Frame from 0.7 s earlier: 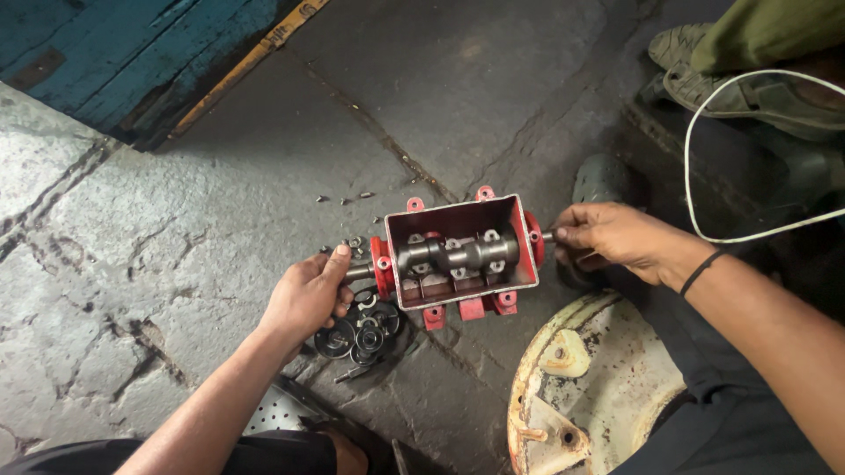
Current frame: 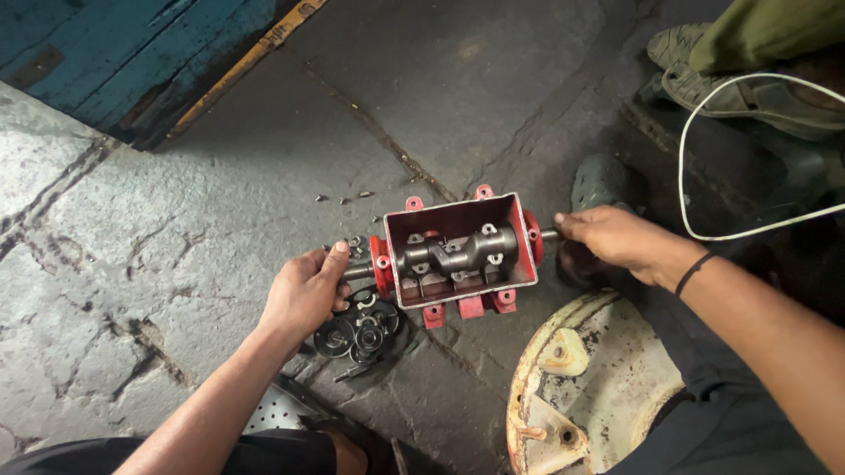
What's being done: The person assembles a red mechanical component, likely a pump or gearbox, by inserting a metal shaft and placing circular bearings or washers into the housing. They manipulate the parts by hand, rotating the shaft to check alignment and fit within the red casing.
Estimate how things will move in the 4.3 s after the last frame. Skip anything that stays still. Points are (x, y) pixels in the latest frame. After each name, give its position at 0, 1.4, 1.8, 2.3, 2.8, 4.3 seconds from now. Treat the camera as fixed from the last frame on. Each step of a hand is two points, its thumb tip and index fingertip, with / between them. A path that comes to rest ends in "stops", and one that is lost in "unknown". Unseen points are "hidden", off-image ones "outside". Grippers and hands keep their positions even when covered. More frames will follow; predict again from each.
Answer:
left hand: (345, 246)/(348, 279) (344, 239)/(339, 263) stops

